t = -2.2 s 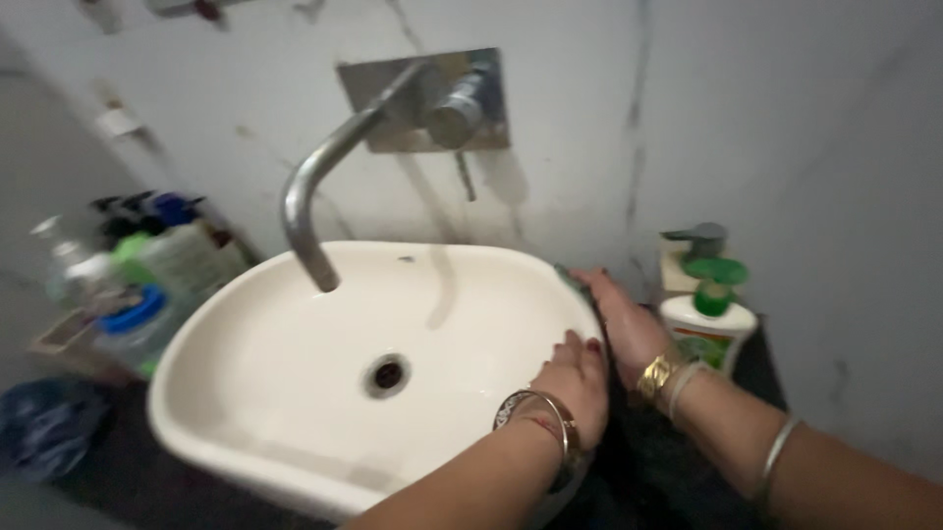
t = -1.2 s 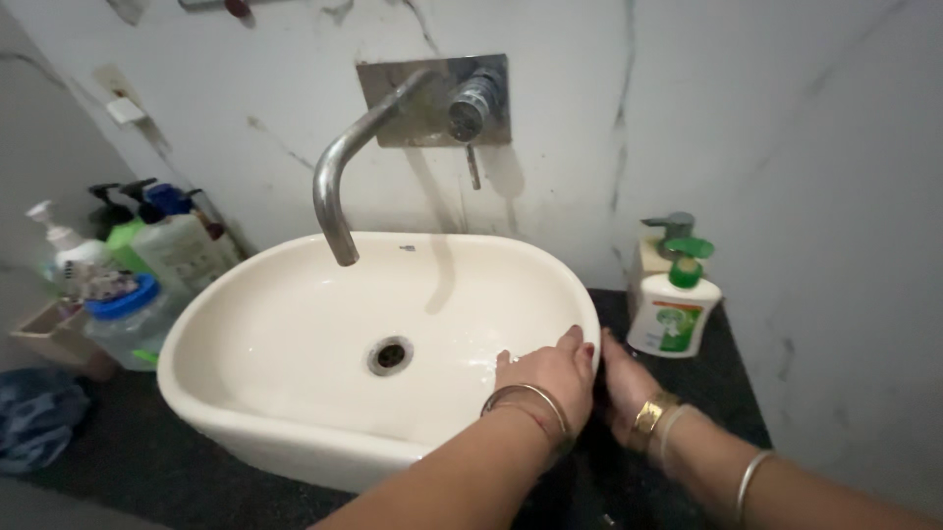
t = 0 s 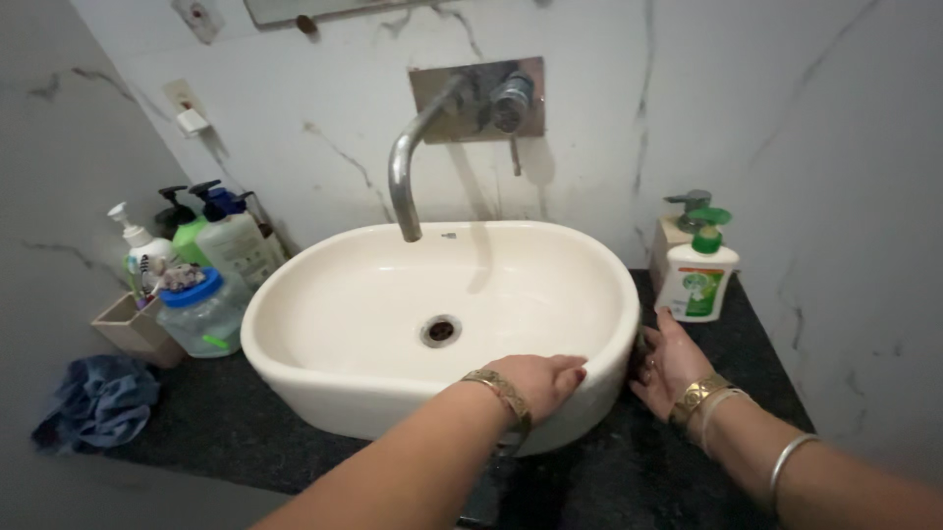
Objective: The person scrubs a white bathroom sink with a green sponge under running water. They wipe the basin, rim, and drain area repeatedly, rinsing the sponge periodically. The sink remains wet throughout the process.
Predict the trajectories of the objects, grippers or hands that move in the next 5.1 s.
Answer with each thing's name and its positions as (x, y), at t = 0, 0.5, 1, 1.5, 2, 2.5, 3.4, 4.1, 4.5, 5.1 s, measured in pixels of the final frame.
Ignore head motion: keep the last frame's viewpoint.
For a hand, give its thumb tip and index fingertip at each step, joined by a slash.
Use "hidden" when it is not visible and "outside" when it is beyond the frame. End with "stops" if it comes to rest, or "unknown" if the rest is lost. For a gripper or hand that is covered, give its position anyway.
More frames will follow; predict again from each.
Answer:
green scouring sponge: (638, 355) (631, 389) (543, 452) (574, 426) (440, 423) (326, 420) (432, 374) (380, 362) (411, 397) (386, 379)
left hand: (581, 374)/(579, 363) (482, 350)/(477, 371) (405, 350)/(422, 369) (401, 355)/(418, 368) (314, 346)/(334, 360) (281, 342)/(316, 355) (287, 340)/(309, 359) (310, 341)/(329, 356) (314, 342)/(329, 358) (310, 344)/(323, 361)
right hand: (663, 306)/(630, 328) (654, 334)/(632, 348) (563, 405)/(580, 428) (596, 386)/(589, 388) (515, 413)/(523, 421) (334, 389)/(358, 397) (395, 350)/(461, 373) (345, 356)/(410, 362) (372, 364)/(443, 411) (382, 352)/(413, 365)

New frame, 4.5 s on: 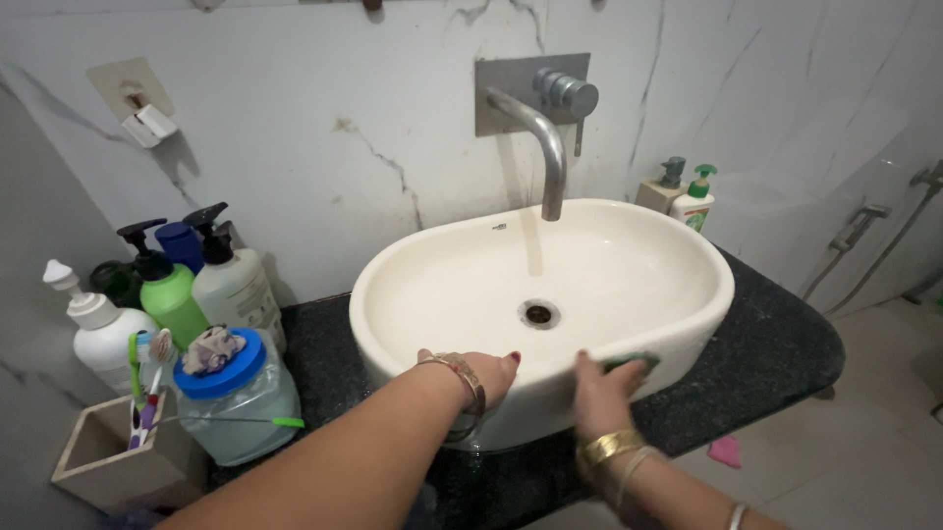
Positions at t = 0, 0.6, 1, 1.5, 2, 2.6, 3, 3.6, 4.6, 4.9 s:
green scouring sponge: (629, 365) (598, 362) (577, 359) hidden hidden hidden (506, 377) hidden hidden (452, 379)
left hand: (513, 357)/(491, 380) (512, 361)/(490, 384) (490, 399)/(502, 378) (498, 356)/(474, 381) (486, 380)/(488, 370) (489, 355)/(477, 375) (509, 366)/(510, 355) (559, 340)/(544, 362) (440, 386)/(433, 385) (398, 311)/(392, 297)
right hand: (577, 354)/(650, 367) (602, 334)/(608, 340) (587, 385)/(573, 345) (610, 366)/(609, 349) (596, 383)/(601, 366) (571, 335)/(581, 356) (520, 320)/(509, 320) (568, 329)/(564, 323) (540, 346)/(559, 371) (500, 367)/(468, 365)

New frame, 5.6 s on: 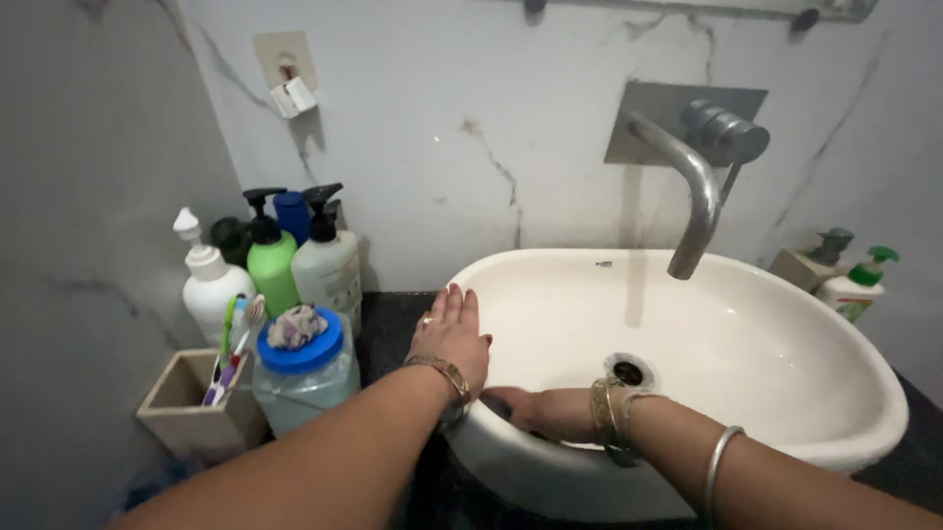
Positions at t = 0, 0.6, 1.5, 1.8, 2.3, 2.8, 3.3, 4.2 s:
green scouring sponge: (498, 405) (508, 410) (516, 286) (503, 300) (497, 318) (546, 311) (512, 251) (515, 264)
left hand: (486, 338)/(467, 290) (468, 319)/(453, 282) (461, 318)/(461, 274) (460, 317)/(464, 278) (469, 317)/(469, 277) (465, 313)/(467, 278) stops
right hand: (528, 429)/(491, 407) (522, 417)/(490, 416) (481, 314)/(524, 281) (506, 337)/(510, 291) (485, 352)/(497, 310) (526, 329)/(552, 293) (525, 262)/(509, 236) (523, 306)/(506, 245)

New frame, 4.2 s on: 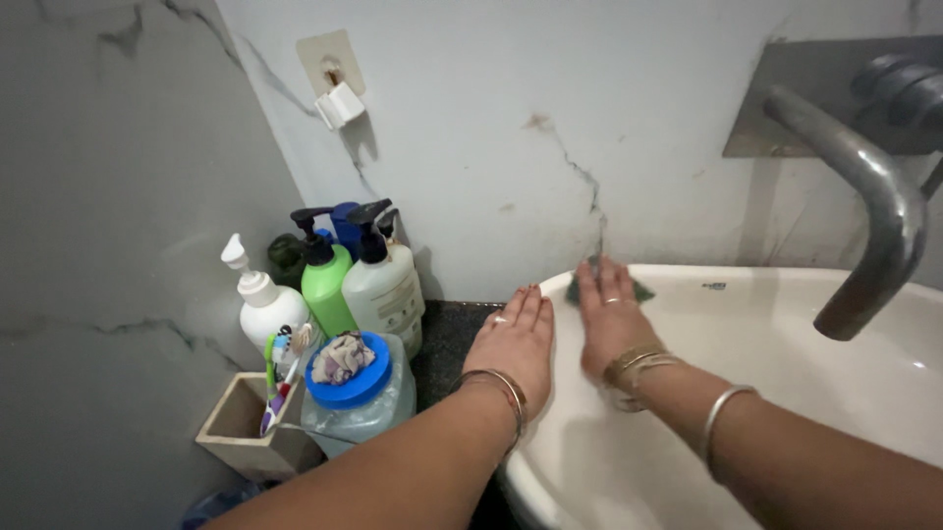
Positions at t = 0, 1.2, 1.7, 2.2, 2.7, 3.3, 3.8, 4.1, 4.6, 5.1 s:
green scouring sponge: (607, 286) (538, 314) (572, 487) hidden hidden outside outside outside (880, 429) (742, 417)
left hand: (535, 344)/(542, 299) (515, 300)/(476, 273) (525, 340)/(506, 313) (562, 375)/(532, 348) (698, 487)/(626, 430) outside/(762, 469) outside/(733, 493) (773, 527)/(744, 496) (758, 503)/(707, 452) (727, 514)/(697, 444)
right hand: (615, 338)/(596, 261) (520, 368)/(530, 305) (591, 501)/(546, 455) (559, 521)/(554, 488) outside outside outside outside (925, 498)/(832, 413) (764, 470)/(703, 399)

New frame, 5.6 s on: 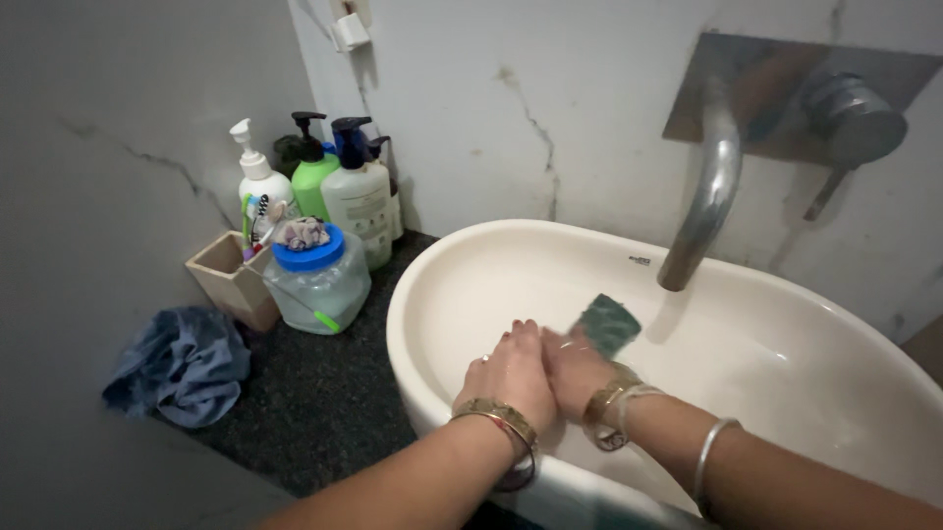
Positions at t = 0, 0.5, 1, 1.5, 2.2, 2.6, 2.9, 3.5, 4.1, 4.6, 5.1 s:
green scouring sponge: (606, 325) (505, 316) (642, 313) (796, 368) (825, 430) (911, 443) (888, 421) (918, 347) (764, 256) (692, 239) (665, 238)
left hand: (534, 383)/(525, 346) (518, 381)/(515, 337) (516, 369)/(526, 330) (530, 384)/(534, 372) (855, 513)/(843, 483) (897, 513)/(915, 473) (914, 508)/(934, 427) outside (830, 316)/(791, 260) (754, 282)/(721, 239) (689, 269)/(662, 223)
right hand: (534, 374)/(536, 334) (510, 369)/(496, 336) (608, 351)/(628, 299) (750, 414)/(778, 365) (938, 427)/(918, 373) outside outside outside outside/(942, 357) (884, 416)/(899, 325) (875, 410)/(885, 315)

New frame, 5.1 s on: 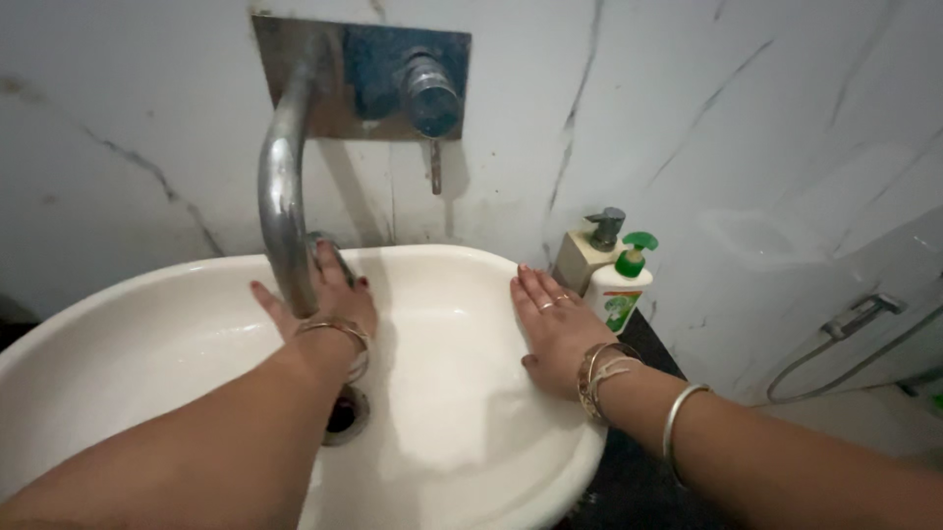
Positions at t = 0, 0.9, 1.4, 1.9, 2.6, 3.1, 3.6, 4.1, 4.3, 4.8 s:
green scouring sponge: (330, 259) (362, 296) (371, 298) (494, 292) (535, 335) (546, 446) (460, 513) outside outside outside
left hand: (363, 283)/(324, 243) (422, 301)/(352, 279) (431, 298)/(361, 280) (530, 319)/(492, 277) (506, 299)/(530, 310) (518, 346)/(568, 415) (466, 413)/(490, 495) (330, 519)/outside (412, 493)/outside (313, 470)/outside
right hand: (529, 358)/(514, 276) (531, 368)/(520, 283) (544, 352)/(519, 278) (548, 327)/(551, 243) (558, 269)/(579, 238) (609, 276)/(585, 276) (493, 394)/(514, 372) (437, 403)/(457, 425) (441, 372)/(452, 397) (381, 412)/(395, 443)

